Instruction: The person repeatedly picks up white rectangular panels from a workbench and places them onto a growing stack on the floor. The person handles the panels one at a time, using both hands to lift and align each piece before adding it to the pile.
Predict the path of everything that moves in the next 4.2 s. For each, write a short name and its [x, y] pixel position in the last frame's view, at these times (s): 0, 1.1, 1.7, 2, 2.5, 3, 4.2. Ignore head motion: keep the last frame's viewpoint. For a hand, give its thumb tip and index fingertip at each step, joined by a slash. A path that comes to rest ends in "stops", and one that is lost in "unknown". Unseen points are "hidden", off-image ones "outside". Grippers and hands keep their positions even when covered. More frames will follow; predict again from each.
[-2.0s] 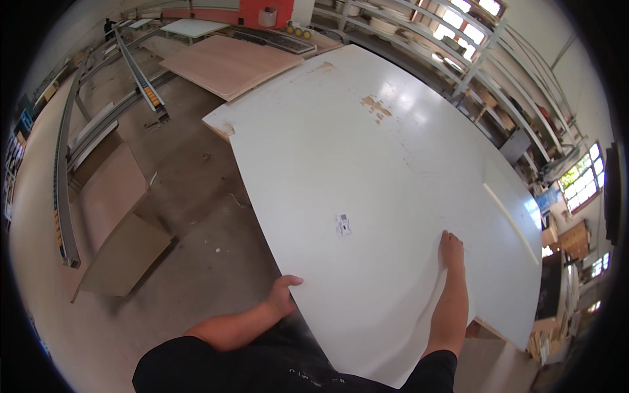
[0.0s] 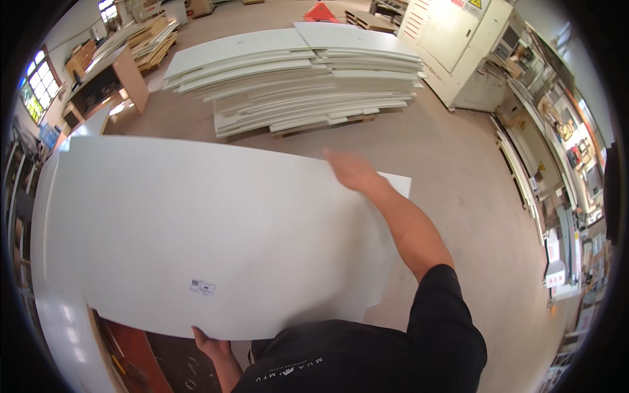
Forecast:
white rectangular panel with label: [221, 241] [400, 57] [372, 47] [365, 44] [364, 41] stops
left hand: [191, 324]/[197, 309] [366, 83]/[371, 89] [367, 59]/[367, 63] [368, 55]/[366, 60] [359, 61]/[355, 71] [331, 63]/[323, 71] [366, 63]/[358, 66]
right hand: [326, 152]/[334, 164] [458, 62]/[464, 70] [400, 40]/[403, 44] [379, 29]/[383, 34] [375, 39]/[373, 35] [399, 45]/[400, 48] [359, 32]/[358, 33]

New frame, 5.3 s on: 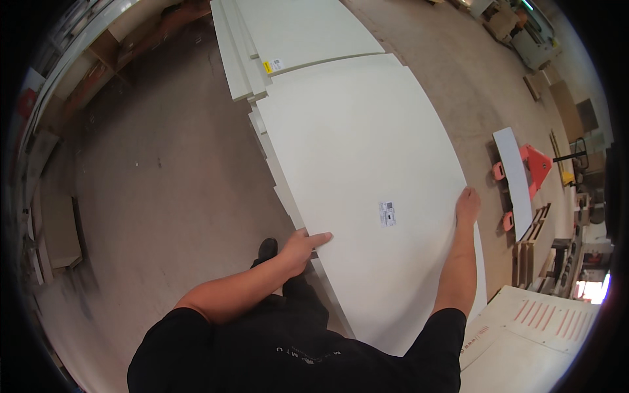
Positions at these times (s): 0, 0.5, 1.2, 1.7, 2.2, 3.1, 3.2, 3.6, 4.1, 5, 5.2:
white rectangular panel with label: [378, 201] [388, 188] [209, 65] stops
white rectangular panel with label: hidden hidden [39, 91] [39, 91] [39, 91] [39, 91] [39, 91] [43, 78] [57, 62] [65, 63] [63, 64]
left hand: [333, 239]/[334, 235] [350, 231]/[342, 241] [175, 150]/[181, 154] [118, 165]/[122, 165] [103, 138]/[107, 139] [58, 99]/[53, 105] [60, 97]/[56, 103] [60, 95]/[56, 100] [60, 97]/[56, 101] [58, 100]/[55, 103] [56, 101]/[53, 104]
right hand: [467, 187]/[467, 190] [472, 191]/[473, 198] [300, 72]/[305, 51] [141, 48]/[137, 40] [114, 53]/[111, 46] [62, 77]/[60, 76] [57, 84]/[56, 81] [54, 92]/[53, 87] [82, 54]/[81, 51] [87, 37]/[92, 33] [87, 40]/[92, 37]

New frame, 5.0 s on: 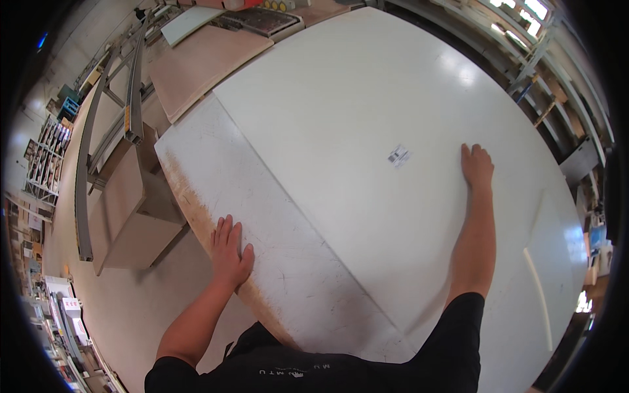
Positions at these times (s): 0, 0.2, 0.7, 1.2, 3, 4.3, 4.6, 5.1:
white rectangular panel with label: [369, 167] [359, 195] [282, 286] [263, 334] outside outside outside outside
left hand: [248, 247]/[238, 225] [243, 242]/[231, 221] [225, 293]/[245, 290] [202, 322]/[226, 318] outside outside outside outside
right hand: [464, 145]/[473, 152] [456, 177]/[466, 182] [409, 297]/[424, 297] [368, 391]/[381, 386] unknown

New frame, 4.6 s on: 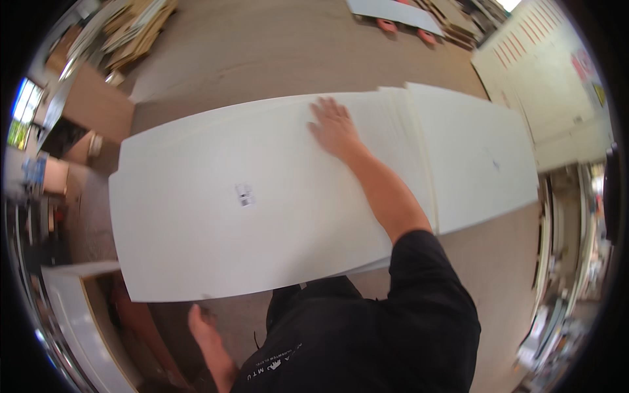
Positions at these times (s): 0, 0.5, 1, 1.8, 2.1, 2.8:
white rectangular panel with label: [260, 196] [269, 203] [267, 201] [292, 192] [292, 192] [287, 187]
left hand: [190, 305]/[193, 300] [125, 230]/[124, 240] [119, 214]/[123, 225] [127, 176]/[130, 180] [138, 163]/[138, 167] [124, 171]/[121, 174]
right hand: [312, 122]/[316, 105] [385, 181]/[387, 161] [404, 237]/[416, 224] [456, 227]/[463, 235] [461, 222]/[464, 225] [466, 220]/[474, 230]

